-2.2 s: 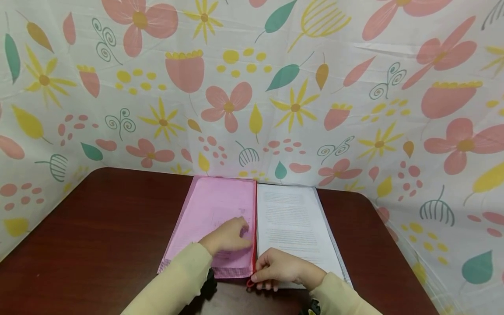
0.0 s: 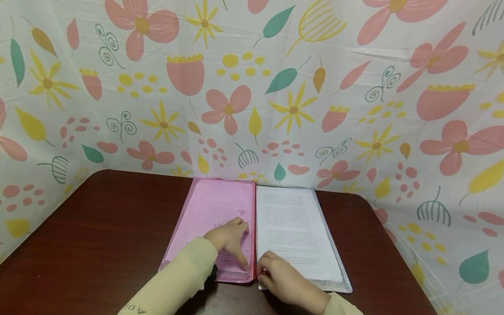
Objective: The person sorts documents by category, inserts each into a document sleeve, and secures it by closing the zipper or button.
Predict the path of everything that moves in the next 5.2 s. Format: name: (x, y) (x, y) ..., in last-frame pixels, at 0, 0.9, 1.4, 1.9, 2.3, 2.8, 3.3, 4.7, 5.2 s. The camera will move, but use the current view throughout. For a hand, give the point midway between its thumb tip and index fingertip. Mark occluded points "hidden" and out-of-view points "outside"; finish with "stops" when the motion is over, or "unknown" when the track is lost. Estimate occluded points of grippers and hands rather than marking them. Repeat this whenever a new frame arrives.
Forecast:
right hand: (267, 278) (266, 268) (266, 273) (274, 265) (266, 284) (266, 278) (264, 280) (266, 278) (265, 282)

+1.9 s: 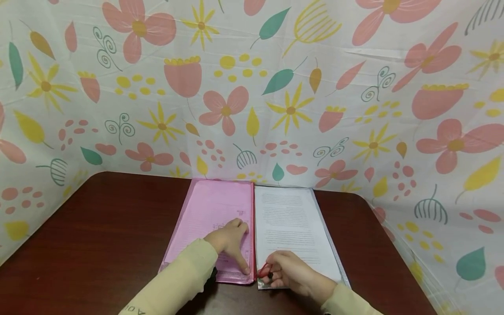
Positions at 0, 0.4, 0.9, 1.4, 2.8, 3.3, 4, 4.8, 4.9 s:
right hand: (273, 265) (264, 283) (265, 278) (263, 279) (264, 277) (264, 282) (266, 279) (267, 272) (266, 269)

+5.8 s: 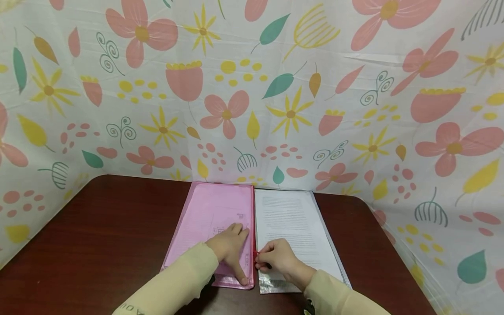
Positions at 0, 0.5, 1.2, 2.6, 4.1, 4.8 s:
right hand: (264, 259) (264, 250) (264, 241) (264, 224) (263, 206) (264, 198)

